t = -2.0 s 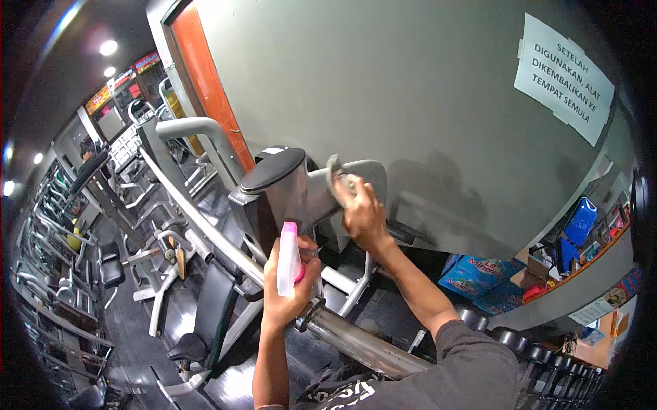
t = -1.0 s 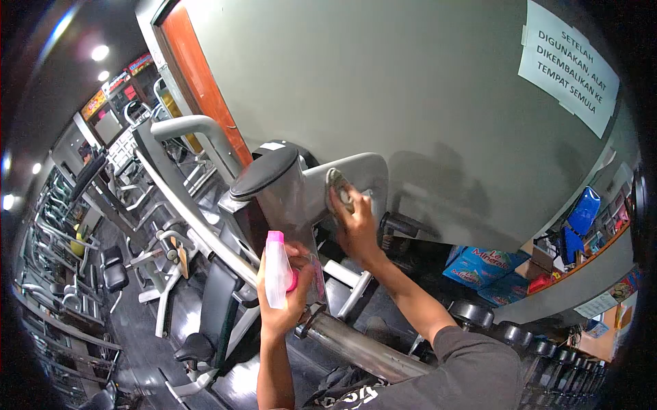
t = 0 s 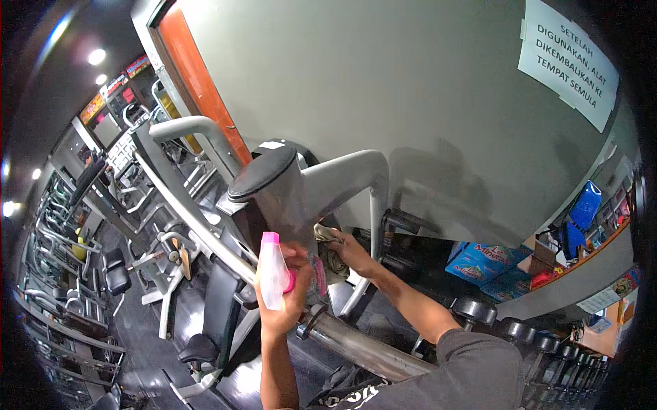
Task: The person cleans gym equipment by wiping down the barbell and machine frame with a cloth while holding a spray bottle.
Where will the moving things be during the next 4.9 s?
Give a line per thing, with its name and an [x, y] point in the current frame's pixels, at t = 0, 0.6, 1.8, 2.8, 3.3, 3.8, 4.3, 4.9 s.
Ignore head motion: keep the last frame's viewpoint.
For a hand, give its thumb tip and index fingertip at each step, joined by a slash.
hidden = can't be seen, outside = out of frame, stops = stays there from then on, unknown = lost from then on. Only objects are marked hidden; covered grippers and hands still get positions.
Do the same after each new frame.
gray-green cleaning cloth: [325, 235] [349, 195] [328, 227] [320, 190] [312, 194] [370, 164] [326, 164] [320, 158]
left hand: [309, 267]/[293, 250] [307, 269]/[289, 251] [299, 267]/[281, 249] [299, 268]/[278, 250] [299, 268]/[278, 252] [302, 267]/[283, 250] [311, 271]/[296, 250] [314, 272]/[301, 250]
right hand: [328, 241]/[320, 230] [333, 218]/[335, 196] [336, 208]/[330, 200] [313, 217]/[320, 182] [300, 232]/[314, 184] [366, 174]/[374, 159] [344, 185]/[335, 161] [338, 172]/[327, 147]

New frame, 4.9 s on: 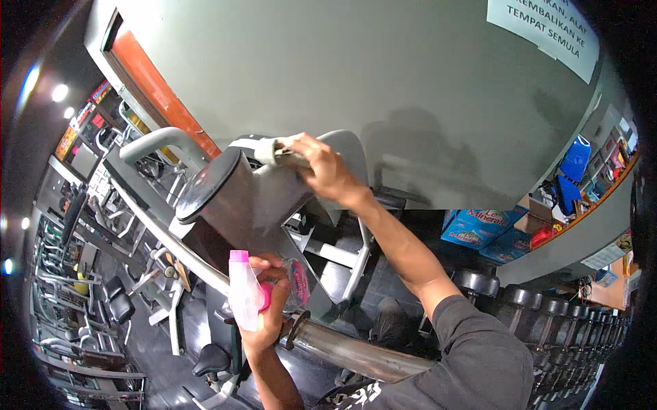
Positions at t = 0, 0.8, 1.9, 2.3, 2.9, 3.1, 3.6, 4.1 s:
gray-green cleaning cloth: [276, 153] [333, 124] [328, 128] [325, 142] [286, 164] [282, 177] [317, 186] [332, 193]
left hand: [285, 281]/[265, 261] [289, 278]/[270, 258] [294, 280]/[281, 264] [287, 284]/[270, 265] [289, 288]/[270, 269] [288, 287]/[265, 268] stops
right hand: [298, 163]/[281, 140] [326, 120]/[330, 118] [334, 134]/[334, 123] [332, 153]/[331, 141] [296, 184]/[295, 160] [307, 192]/[294, 167] [315, 198]/[327, 187] [338, 184]/[337, 181]

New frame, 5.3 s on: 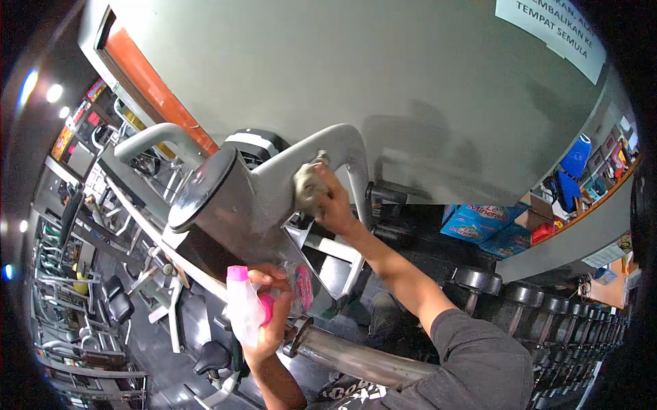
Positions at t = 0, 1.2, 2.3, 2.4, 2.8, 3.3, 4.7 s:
spray bottle with pink nozzle: [258, 302] [263, 301] [275, 307] [274, 309] [275, 306] stops
gray-green cleaning cloth: [308, 186] [341, 133] [311, 144] [287, 188] [347, 175] [312, 220] [366, 172]
left hand: [287, 293]/[267, 275] [294, 292]/[274, 275] [300, 294]/[288, 280] [302, 295]/[287, 281] [305, 294]/[290, 277] stops
right hand: [310, 198]/[309, 183] [351, 148]/[350, 133] [319, 163]/[317, 147] [303, 198]/[296, 179] [353, 163]/[352, 159] [318, 205]/[304, 202] [364, 167]/[361, 166]

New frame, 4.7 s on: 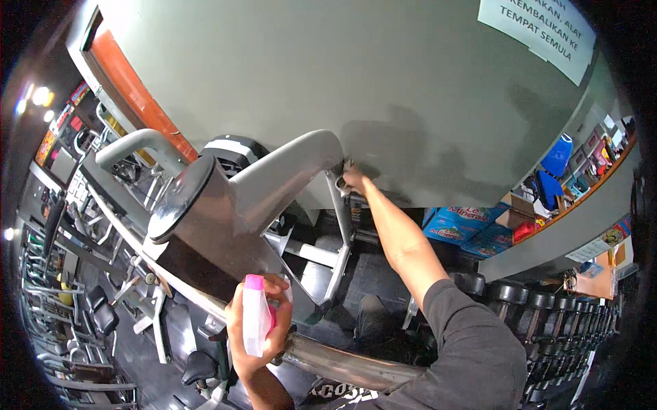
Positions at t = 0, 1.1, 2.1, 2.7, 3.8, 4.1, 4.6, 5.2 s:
spray bottle with pink nozzle: [260, 314] [166, 351] outside outside outside outside [282, 400] [296, 376]
gray-green cleaning cloth: [345, 177] [288, 152] [280, 247] [280, 279] [293, 394] outside [360, 372] [353, 332]
left hand: [289, 303]/[275, 285] [175, 327]/[145, 302] [267, 408]/[235, 399] [303, 405]/[278, 395] outside outside [295, 395]/[287, 388] [303, 367]/[297, 366]
right hand: [342, 173]/[340, 171] [279, 173]/[286, 146] [285, 258]/[269, 243] [298, 290]/[280, 283] [300, 401]/[264, 363] outside/[299, 404] [378, 365]/[363, 355] [370, 322]/[359, 313]

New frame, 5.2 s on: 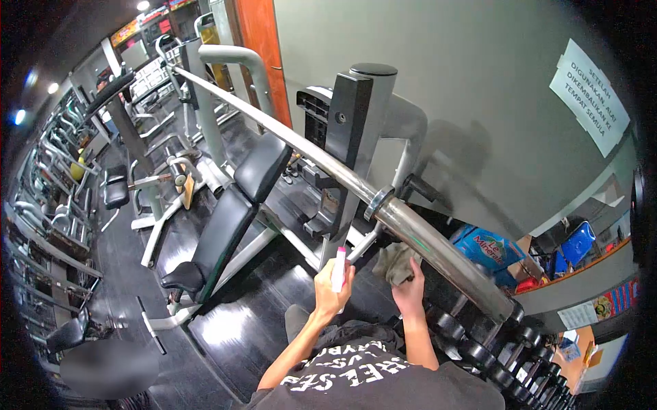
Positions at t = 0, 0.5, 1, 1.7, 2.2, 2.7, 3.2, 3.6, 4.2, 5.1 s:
spray bottle with pink nozzle: [339, 274] [345, 281] [325, 297] [333, 293] [333, 294] [329, 300] [327, 295] [326, 295] [319, 300] [325, 320]
gray-green cleaning cloth: [394, 263] [402, 160] [345, 246] [351, 242] [375, 175] [375, 159] [402, 144] [377, 173] [340, 214] [350, 228]
left hand: [352, 265]/[347, 262] [359, 273]/[354, 268] [340, 286]/[336, 281] [350, 283]/[347, 278] [349, 283]/[346, 279] [343, 287]/[338, 282] [341, 283]/[337, 278] [341, 284]/[336, 278] [333, 290]/[328, 282] [339, 307]/[335, 302]
right hand: [414, 256]/[406, 248] [381, 190]/[392, 181] [350, 249]/[351, 238] [356, 236]/[357, 223] [367, 184]/[374, 169] [373, 166]/[378, 151] [384, 157]/[399, 140] [350, 220]/[358, 206] [344, 230]/[343, 217] [350, 229]/[353, 222]

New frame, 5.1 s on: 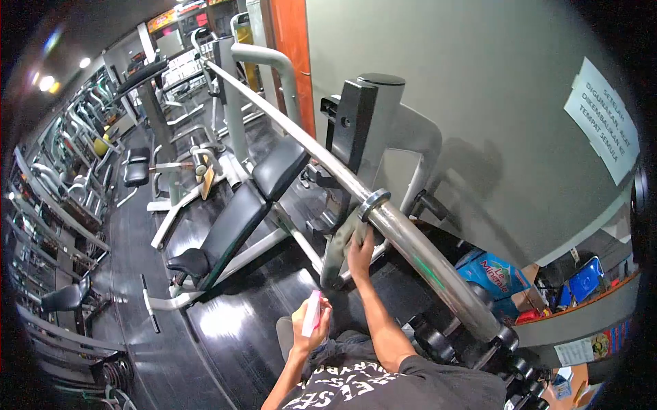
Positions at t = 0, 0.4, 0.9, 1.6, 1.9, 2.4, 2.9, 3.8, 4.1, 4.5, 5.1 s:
spray bottle with pink nozzle: [311, 315] [300, 319] [309, 316] [332, 288] [333, 289] [333, 294] [323, 291] [308, 293] [309, 294] [307, 288] [312, 280]
gray-green cleaning cloth: [351, 233] [336, 246] [342, 223] [379, 277] [377, 284] [367, 248] [339, 257] [354, 250] [384, 176] [352, 235] [353, 247]
left hand: [327, 305]/[323, 299] [315, 310]/[311, 304] [323, 310]/[319, 302] [346, 282]/[340, 279] [347, 283]/[342, 282] [344, 292]/[338, 290] [336, 286]/[332, 282] [322, 286]/[316, 278] [322, 288]/[317, 280] [321, 283]/[314, 269] [325, 274]/[319, 260]
right hand: [351, 233]/[355, 227] [338, 251]/[344, 235] [336, 233]/[343, 217] [384, 275]/[384, 268] [384, 280]/[384, 273] [379, 240]/[383, 234] [341, 262]/[341, 253] [360, 241]/[367, 236] [360, 207]/[370, 200] [365, 219]/[364, 217] [362, 223]/[355, 222]

